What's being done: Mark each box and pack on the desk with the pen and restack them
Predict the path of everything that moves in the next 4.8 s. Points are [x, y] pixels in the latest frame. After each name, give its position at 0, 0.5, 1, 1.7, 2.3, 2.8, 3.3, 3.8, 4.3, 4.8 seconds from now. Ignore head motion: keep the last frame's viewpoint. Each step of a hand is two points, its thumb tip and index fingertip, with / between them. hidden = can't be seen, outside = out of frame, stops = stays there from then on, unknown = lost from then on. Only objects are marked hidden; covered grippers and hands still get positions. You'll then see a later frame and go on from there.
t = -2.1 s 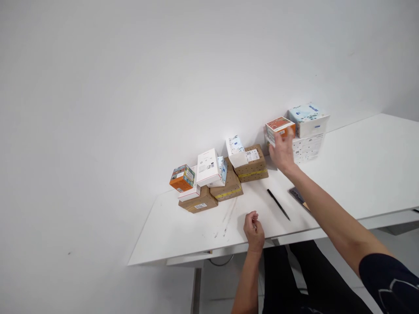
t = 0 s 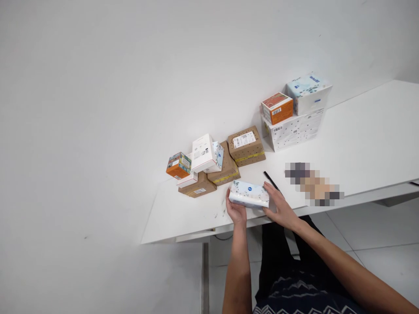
blue and white tissue pack: [249, 194] [248, 193] [249, 189] [253, 190] [256, 193] [251, 193] [256, 191] [257, 191] [256, 192] [254, 193]
black pen: [272, 181] [272, 181] [272, 181] [272, 181] [272, 181] [272, 181] [270, 183] [273, 176] [260, 171] [248, 176]
left hand: [227, 198]/[228, 189] [236, 198]/[235, 191] [238, 197]/[234, 192] [227, 196]/[230, 188] [227, 196]/[231, 189] [224, 197]/[232, 187] [262, 204]/[244, 186] [265, 206]/[247, 188] stops
right hand: [265, 206]/[263, 185] [260, 203]/[260, 184] [252, 199]/[248, 173] [265, 199]/[268, 182] [267, 200]/[263, 178] [264, 201]/[262, 185] [278, 196]/[270, 188] [280, 183]/[282, 186] [255, 175]/[255, 176] [248, 182]/[248, 184]

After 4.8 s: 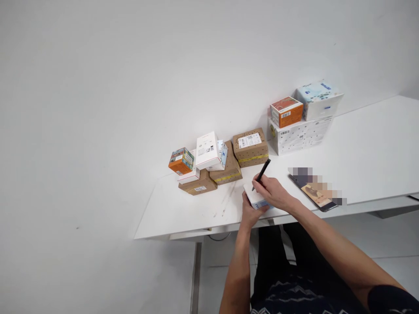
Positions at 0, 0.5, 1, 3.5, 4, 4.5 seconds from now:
black pen: [261, 174] [258, 176] [293, 161] [274, 186] stops
smartphone with picture case: [315, 190] [315, 190] [315, 190] [268, 210] [267, 210] [298, 196]
right hand: [254, 182]/[253, 184] [251, 183]/[251, 185] [279, 164]/[275, 170] [270, 196]/[258, 200] [269, 195]/[249, 198] [305, 182]/[282, 182]

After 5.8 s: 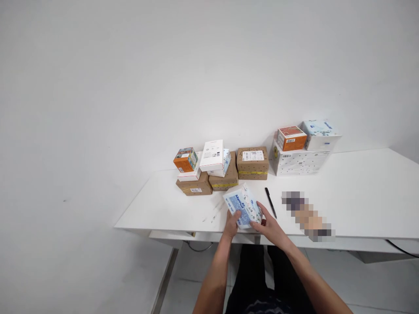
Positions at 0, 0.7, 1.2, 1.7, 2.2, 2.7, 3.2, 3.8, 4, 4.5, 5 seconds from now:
blue and white tissue pack: [243, 207] [301, 123] [296, 124] stops
dotted brown cardboard box with yellow tape: [253, 163] [253, 163] [251, 163] [254, 164] [257, 183] [249, 204] [249, 209] [248, 209] [248, 207] [248, 209] [246, 205]
left hand: [239, 211]/[241, 204] [232, 203]/[237, 199] [232, 203]/[237, 199] [233, 204]/[236, 198] [238, 199]/[244, 192] [222, 211]/[227, 209] [225, 223]/[225, 217] [222, 213]/[227, 206] [224, 217]/[226, 208] [226, 223]/[225, 210] [225, 225]/[221, 212]
right hand: [253, 221]/[255, 202] [300, 132]/[301, 133] [257, 164]/[259, 158] [259, 180]/[256, 170] [279, 186]/[274, 177] [278, 216]/[272, 210] [279, 218]/[273, 213] [272, 217]/[269, 211] [272, 218]/[269, 208] [272, 221]/[270, 206] [275, 216]/[271, 211]

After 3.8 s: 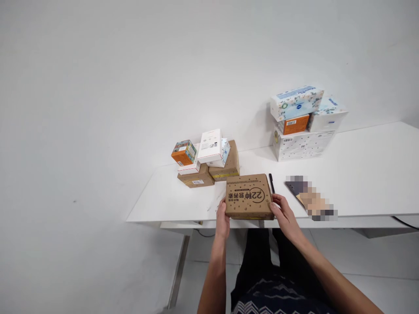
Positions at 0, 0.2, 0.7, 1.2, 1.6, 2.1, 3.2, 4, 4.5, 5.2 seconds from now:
black pen: [272, 185] [272, 185] [272, 185] [272, 187] [272, 184] [280, 182] [267, 172] [279, 173] [271, 187] [272, 192]
smartphone with picture case: [310, 198] [310, 198] [310, 198] [310, 198] [310, 198] [310, 198] [310, 198] [310, 198] [310, 198] [304, 192]
left hand: [223, 202]/[228, 195] [225, 206]/[226, 197] [227, 212]/[225, 199] [227, 213]/[222, 201] [242, 218]/[249, 212] [263, 207]/[256, 191] [267, 204]/[257, 188] stops
right hand: [272, 203]/[270, 197] [273, 204]/[270, 194] [273, 206]/[270, 193] [276, 202]/[273, 197] [272, 192]/[275, 193] [278, 186]/[280, 188] [255, 171]/[256, 174] [267, 170]/[265, 174] [272, 194]/[273, 191] [297, 194]/[304, 188]

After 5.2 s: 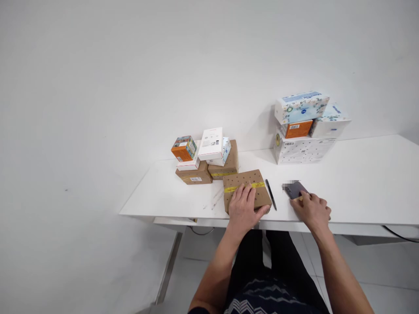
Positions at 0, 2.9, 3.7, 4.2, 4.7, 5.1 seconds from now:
black pen: [271, 194] [271, 194] [271, 194] [283, 198] [289, 197] [290, 196]
smartphone with picture case: [301, 196] [275, 199] [316, 203] stops
dotted brown cardboard box with yellow tape: [246, 191] [242, 192] [246, 193] [255, 186] [260, 152] [261, 150]
left hand: [266, 206]/[256, 188] [259, 205]/[255, 189] [244, 215]/[239, 195] [252, 203]/[250, 185] [257, 162]/[256, 147] [232, 148]/[220, 137]
right hand: [294, 198]/[302, 193] [283, 188]/[260, 187] [285, 193]/[292, 188] [284, 205]/[283, 201] [288, 204]/[286, 201] [288, 205]/[287, 201]

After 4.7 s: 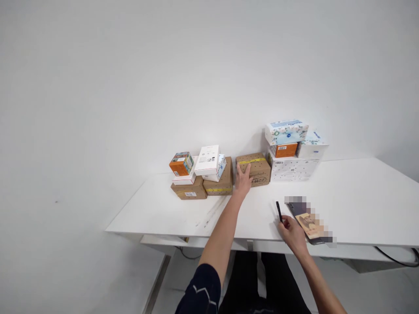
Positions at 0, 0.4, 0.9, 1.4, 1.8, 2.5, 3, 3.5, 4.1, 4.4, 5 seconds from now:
black pen: [280, 214] [279, 213] [280, 214] [284, 212] [283, 212] [281, 210] [280, 210] [286, 206] [284, 208] [280, 209] [281, 211]
flat white box: [207, 160] [208, 157] [211, 161] [249, 221] [253, 219] [251, 217] stops
left hand: [251, 179]/[249, 164] [227, 165]/[216, 154] [208, 168]/[200, 163] [227, 211]/[232, 213] [229, 211]/[228, 204] [236, 213]/[226, 202] [226, 216]/[224, 210] [225, 217]/[224, 209] [231, 220]/[226, 211] [234, 221]/[229, 213] [231, 218]/[229, 216]

